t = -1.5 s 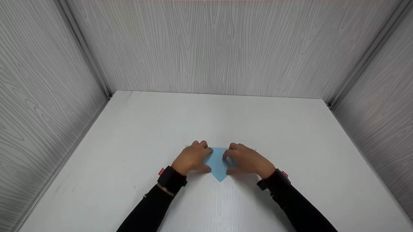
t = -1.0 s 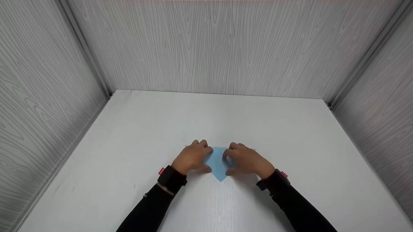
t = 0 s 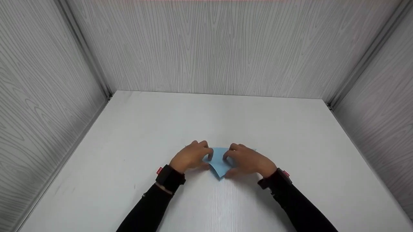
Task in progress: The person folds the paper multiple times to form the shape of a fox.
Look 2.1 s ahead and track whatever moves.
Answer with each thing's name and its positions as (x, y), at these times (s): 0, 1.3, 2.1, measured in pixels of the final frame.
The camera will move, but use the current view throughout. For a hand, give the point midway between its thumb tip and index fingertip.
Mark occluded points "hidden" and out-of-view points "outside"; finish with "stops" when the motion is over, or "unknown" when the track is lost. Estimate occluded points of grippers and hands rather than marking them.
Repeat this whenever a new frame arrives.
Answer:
left hand: (206, 160) (206, 152) (210, 152)
right hand: (223, 164) (229, 150) (229, 153)

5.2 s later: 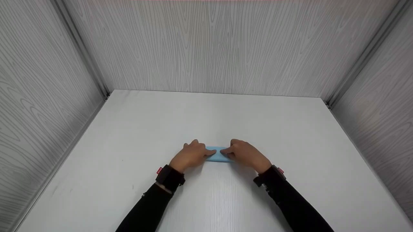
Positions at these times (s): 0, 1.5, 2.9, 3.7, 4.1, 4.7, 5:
left hand: (208, 151) (212, 159) (209, 160) (193, 159) (191, 157) (211, 151) (213, 152)

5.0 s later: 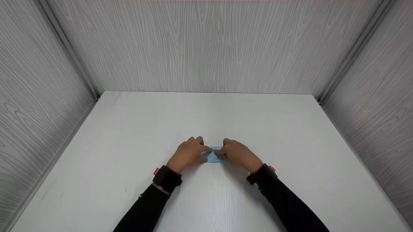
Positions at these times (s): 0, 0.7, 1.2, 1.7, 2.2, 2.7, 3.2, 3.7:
right hand: (215, 150) (212, 153) (211, 153) (217, 153) (225, 153) stops

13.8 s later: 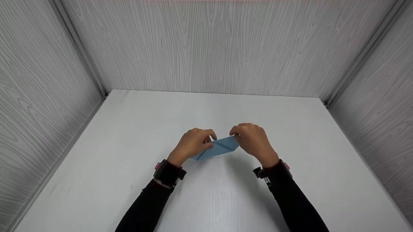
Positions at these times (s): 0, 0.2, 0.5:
left hand: (212, 139) (213, 140) (211, 151)
right hand: (231, 132) (231, 137) (232, 140)

